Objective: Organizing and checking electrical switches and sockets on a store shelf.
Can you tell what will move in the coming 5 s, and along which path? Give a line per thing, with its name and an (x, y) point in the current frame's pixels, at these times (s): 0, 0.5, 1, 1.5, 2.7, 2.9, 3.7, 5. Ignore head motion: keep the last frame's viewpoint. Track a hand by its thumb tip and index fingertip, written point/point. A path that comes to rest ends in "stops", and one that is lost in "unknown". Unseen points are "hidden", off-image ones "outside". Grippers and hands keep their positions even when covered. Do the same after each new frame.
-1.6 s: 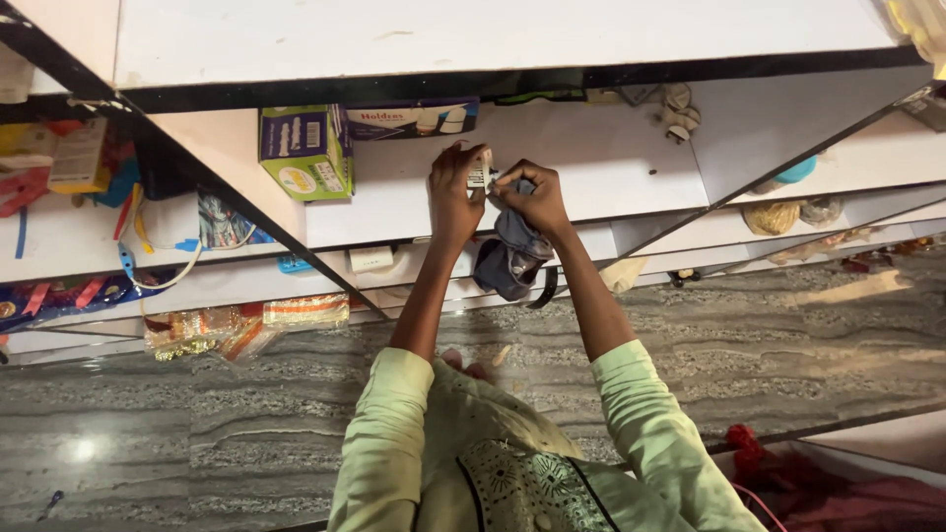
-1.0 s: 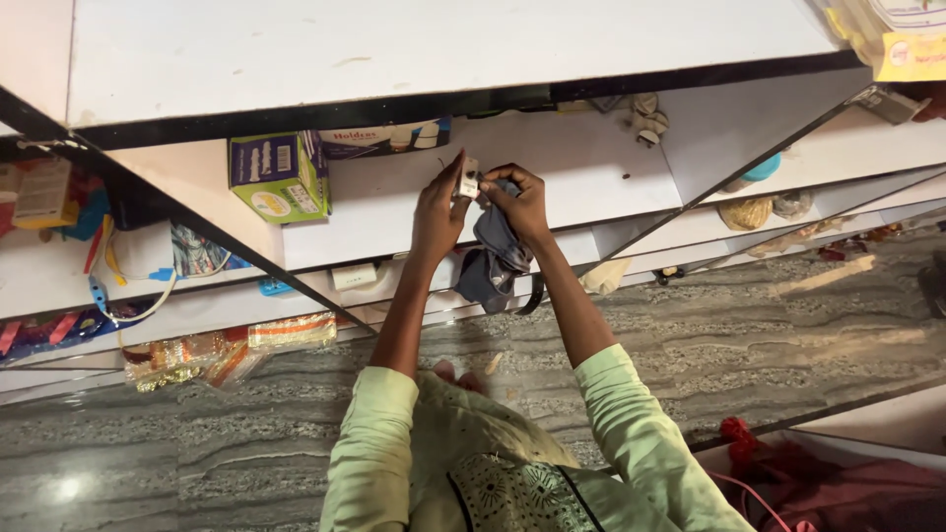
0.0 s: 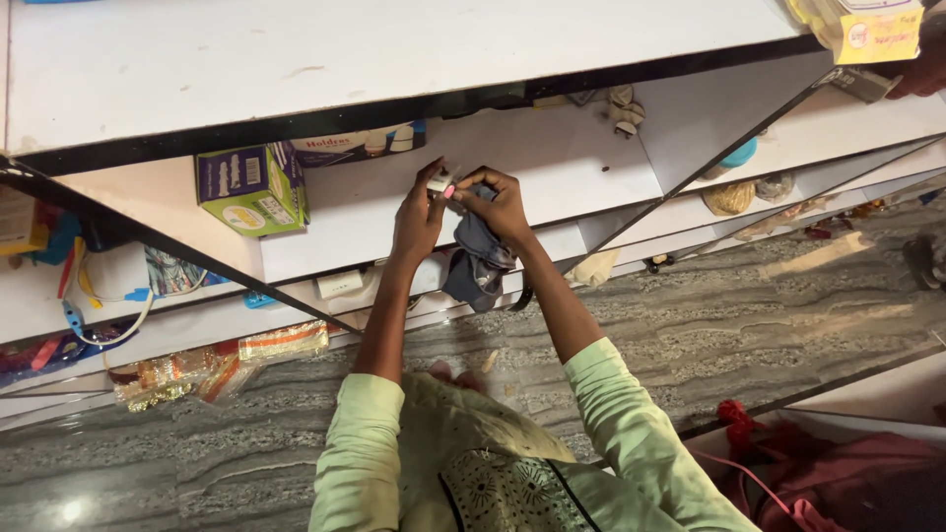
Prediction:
left hand: (447, 191)/(438, 158) (443, 187)/(434, 167) (450, 195)/(435, 173) (436, 183)/(433, 166) (432, 185)/(424, 172) (430, 183)/(425, 172) (429, 198)/(434, 181) (451, 212)/(441, 171)

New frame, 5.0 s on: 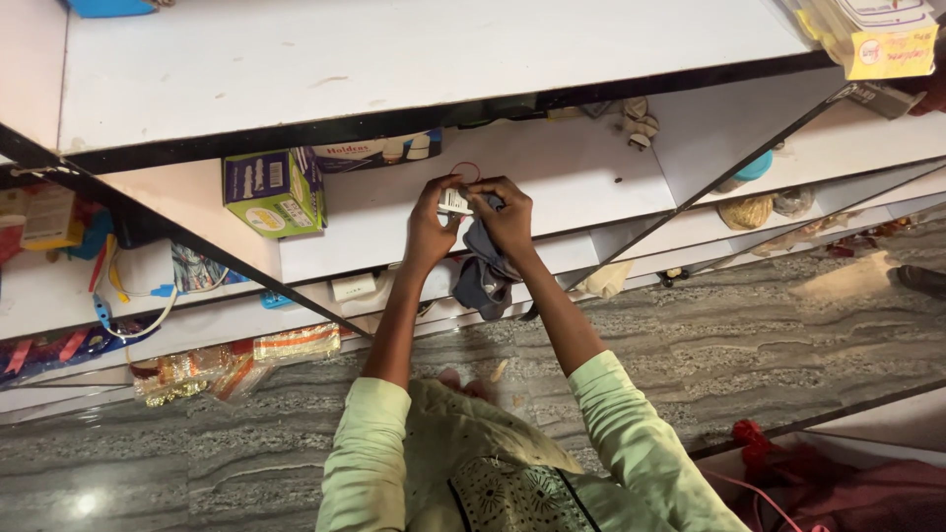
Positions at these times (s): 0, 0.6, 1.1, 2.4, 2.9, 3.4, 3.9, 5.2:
white electrical switch with red wires: (455, 201) (455, 201) (454, 201) (450, 199) (448, 192) (457, 198) (464, 207) (470, 386)
dark blue-grey cloth: (485, 272) (482, 273) (484, 273) (486, 272) (487, 272) (478, 284) (493, 406) (478, 439)
left hand: (466, 217)/(458, 177) (463, 216)/(457, 174) (464, 215)/(456, 171) (465, 212)/(459, 180) (452, 201)/(447, 174) (450, 192)/(442, 183) (462, 191)/(460, 199) (446, 419)/(469, 417)
right hand: (471, 195)/(473, 186) (471, 198)/(469, 189) (472, 197)/(472, 188) (473, 202)/(474, 193) (476, 194)/(478, 183) (477, 231)/(472, 217) (516, 387)/(519, 380) (470, 400)/(470, 375)

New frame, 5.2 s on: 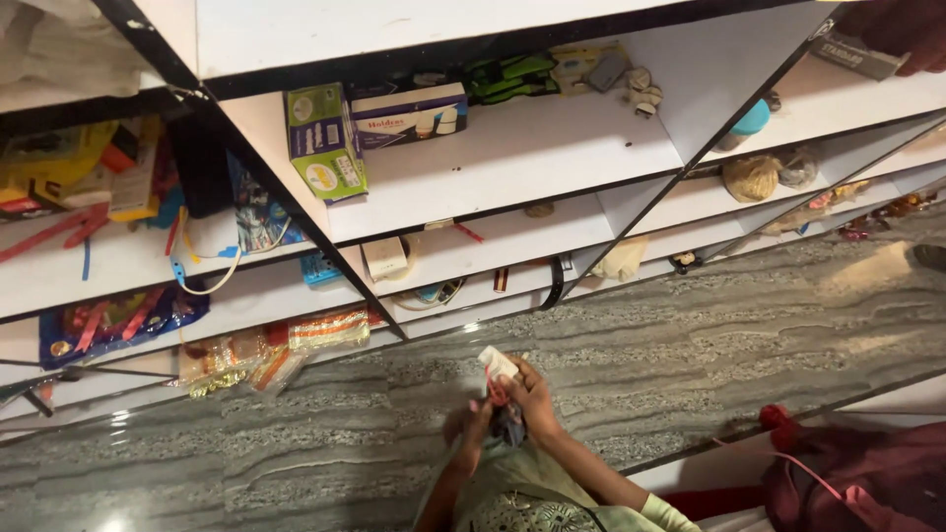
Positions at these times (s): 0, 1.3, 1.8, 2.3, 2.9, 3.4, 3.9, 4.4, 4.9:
dark blue-grey cloth: (507, 421) (485, 364) (463, 379) (471, 380) (561, 374) (603, 291) (577, 283) (578, 284) (571, 261)
left hand: (474, 405)/(496, 404) (498, 368)/(493, 380) (477, 373)/(468, 394) (485, 380)/(471, 396) (551, 415)/(541, 385) (476, 266)/(462, 231) (473, 243)/(458, 216) (480, 214)/(462, 187) (473, 227)/(457, 203)

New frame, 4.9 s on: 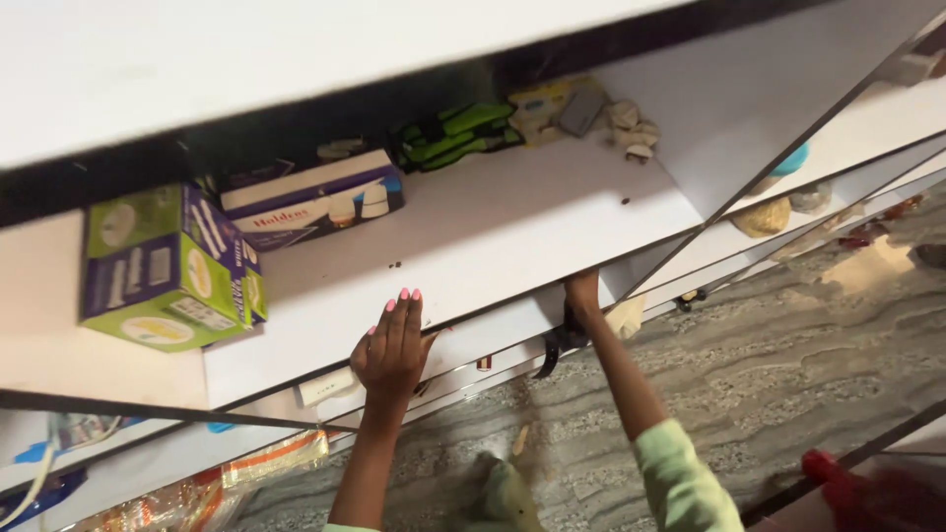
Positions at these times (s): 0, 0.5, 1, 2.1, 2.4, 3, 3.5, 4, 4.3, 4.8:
dark blue-grey cloth: (572, 328) (527, 487) (532, 522) (526, 438) stops
small white electrical socket: hidden (537, 456) (517, 505) (418, 357) (420, 346) (424, 341) (419, 339) (424, 337) (424, 333) (417, 334)
left hand: (441, 324)/(412, 293) (468, 336)/(430, 296) outside/(524, 468) (439, 355)/(425, 310) (427, 356)/(421, 305) (436, 355)/(423, 308) (435, 352)/(421, 308) (439, 345)/(419, 300) (431, 346)/(417, 297) (417, 338)/(421, 298)
right hand: (566, 271)/(559, 278) (554, 450)/(540, 457) (519, 479)/(507, 454) (439, 349)/(425, 326) (432, 356)/(419, 327) (435, 342)/(433, 329) (442, 341)/(442, 326) (442, 332)/(448, 317) (437, 341)/(441, 326) (444, 342)/(445, 327)

